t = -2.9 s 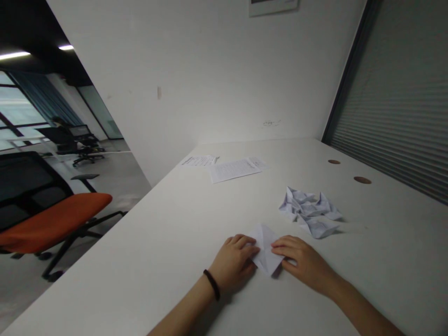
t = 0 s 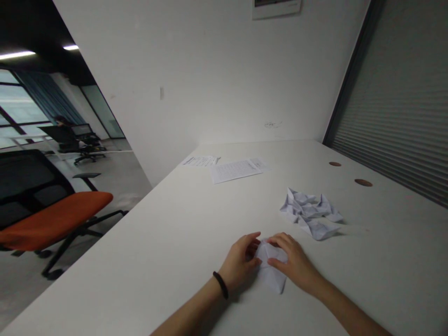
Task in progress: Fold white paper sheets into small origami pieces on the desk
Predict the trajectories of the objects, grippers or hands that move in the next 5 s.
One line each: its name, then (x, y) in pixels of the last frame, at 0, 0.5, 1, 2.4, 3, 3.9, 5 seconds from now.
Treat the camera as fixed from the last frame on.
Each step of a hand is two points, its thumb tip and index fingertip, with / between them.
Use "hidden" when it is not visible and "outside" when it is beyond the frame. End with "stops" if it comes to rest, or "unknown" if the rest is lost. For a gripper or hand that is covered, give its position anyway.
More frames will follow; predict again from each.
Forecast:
white paper origami boat: (271, 262) (270, 246) (268, 249) (268, 255) (264, 253) (268, 265) (273, 258)
left hand: (256, 263)/(261, 235) (261, 248)/(257, 251) (262, 263)/(270, 244) (256, 251)/(269, 245) (261, 261)/(266, 254) (260, 263)/(260, 247) (266, 253)/(260, 263)
right hand: (269, 258)/(265, 244) (271, 254)/(272, 245) (283, 251)/(270, 253) (276, 249)/(266, 244) (268, 258)/(269, 261) (266, 266)/(261, 253) (264, 260)/(269, 267)

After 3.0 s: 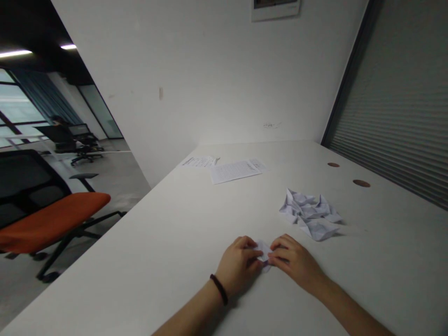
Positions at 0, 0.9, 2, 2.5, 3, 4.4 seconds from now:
white paper origami boat: (264, 255) (268, 266) (273, 259) (272, 255) (277, 250) (269, 255)
left hand: (261, 262)/(266, 255) (260, 264)/(260, 248) (266, 255)/(260, 264) (267, 258)/(264, 261) (262, 255)/(263, 234) (263, 255)/(266, 255)
right hand: (268, 260)/(269, 263) (266, 267)/(261, 254) (264, 261)/(270, 269) (270, 257)/(273, 260) (275, 250)/(272, 253) (274, 259)/(270, 257)

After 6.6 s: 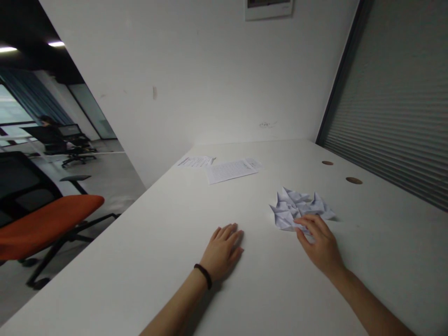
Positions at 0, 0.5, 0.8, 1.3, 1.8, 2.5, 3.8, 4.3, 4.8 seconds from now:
white paper origami boat: (285, 219) (285, 218) (285, 218) (281, 224) (263, 257) (262, 248) (263, 248) (266, 251) (261, 251)
left hand: (240, 248)/(244, 233) (241, 249)/(244, 234) (240, 250)/(244, 235) (240, 245)/(247, 236) (256, 258)/(257, 252) (257, 255)/(257, 244) (256, 257)/(260, 235) (254, 258)/(264, 233) (252, 254)/(262, 235)
right hand: (299, 228)/(293, 223) (279, 251)/(271, 240) (291, 234)/(283, 230) (296, 228)/(296, 230) (272, 255)/(267, 243) (268, 246)/(267, 246) (266, 253)/(263, 250) (268, 249)/(263, 249) (265, 254)/(258, 248)

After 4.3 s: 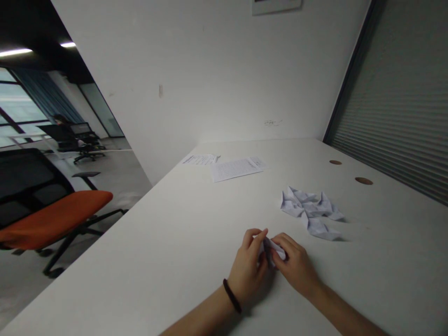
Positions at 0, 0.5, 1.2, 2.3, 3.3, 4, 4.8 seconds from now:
left hand: (260, 257)/(270, 232) (258, 253)/(268, 234) (260, 261)/(267, 241) (269, 279)/(263, 252) (271, 254)/(273, 265) (264, 260)/(272, 255) (275, 272)/(266, 240)
right hand: (274, 248)/(269, 248) (271, 253)/(264, 247) (273, 253)/(269, 253) (282, 263)/(263, 254) (275, 246)/(273, 224) (283, 259)/(264, 247) (274, 252)/(267, 231)

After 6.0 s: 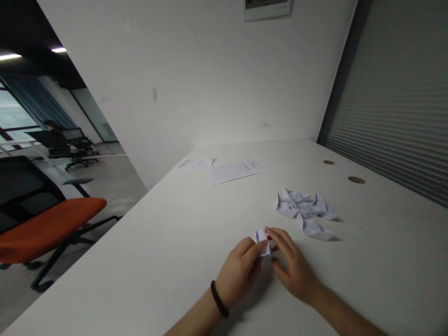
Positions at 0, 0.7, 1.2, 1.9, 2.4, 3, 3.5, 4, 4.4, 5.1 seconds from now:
white paper origami boat: (262, 244) (267, 248) (269, 247) (261, 248) (260, 245) (262, 253) (263, 254) (269, 254) (262, 257) (258, 252)
left hand: (258, 256)/(270, 243) (259, 265)/(269, 235) (259, 257)/(269, 235) (258, 270)/(258, 242) (247, 254)/(259, 245) (253, 265)/(258, 251) (245, 275)/(265, 247) (261, 279)/(256, 226) (255, 252)/(251, 227) (239, 251)/(251, 234)
right hand: (276, 258)/(264, 230) (273, 256)/(263, 231) (275, 253)/(264, 230) (274, 256)/(264, 243) (278, 255)/(270, 257) (275, 266)/(261, 252) (278, 257)/(264, 233) (269, 257)/(263, 230) (266, 257)/(263, 229) (277, 250)/(272, 250)

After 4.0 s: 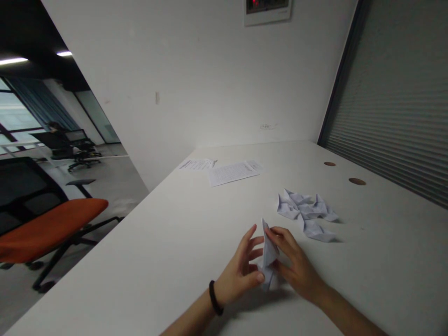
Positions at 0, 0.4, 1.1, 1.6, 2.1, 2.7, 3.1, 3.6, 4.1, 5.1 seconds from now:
white paper origami boat: (270, 255) (263, 258) (259, 253) (261, 251) (260, 247) (273, 247) (273, 248) (269, 244) (262, 245) (262, 242)
left hand: (262, 279)/(257, 227) (256, 253)/(252, 228) (240, 251)/(252, 235) (265, 288)/(263, 249) (259, 266)/(265, 250) (264, 268)/(275, 242) (261, 266)/(267, 235) (249, 257)/(262, 231) (236, 252)/(253, 244) (250, 256)/(258, 256)
right hand: (270, 258)/(264, 230) (267, 257)/(263, 230) (278, 251)/(272, 251) (280, 260)/(268, 256) (272, 250)/(268, 242) (278, 256)/(267, 235) (275, 258)/(262, 236) (289, 258)/(273, 228) (287, 255)/(271, 243) (281, 254)/(276, 253)

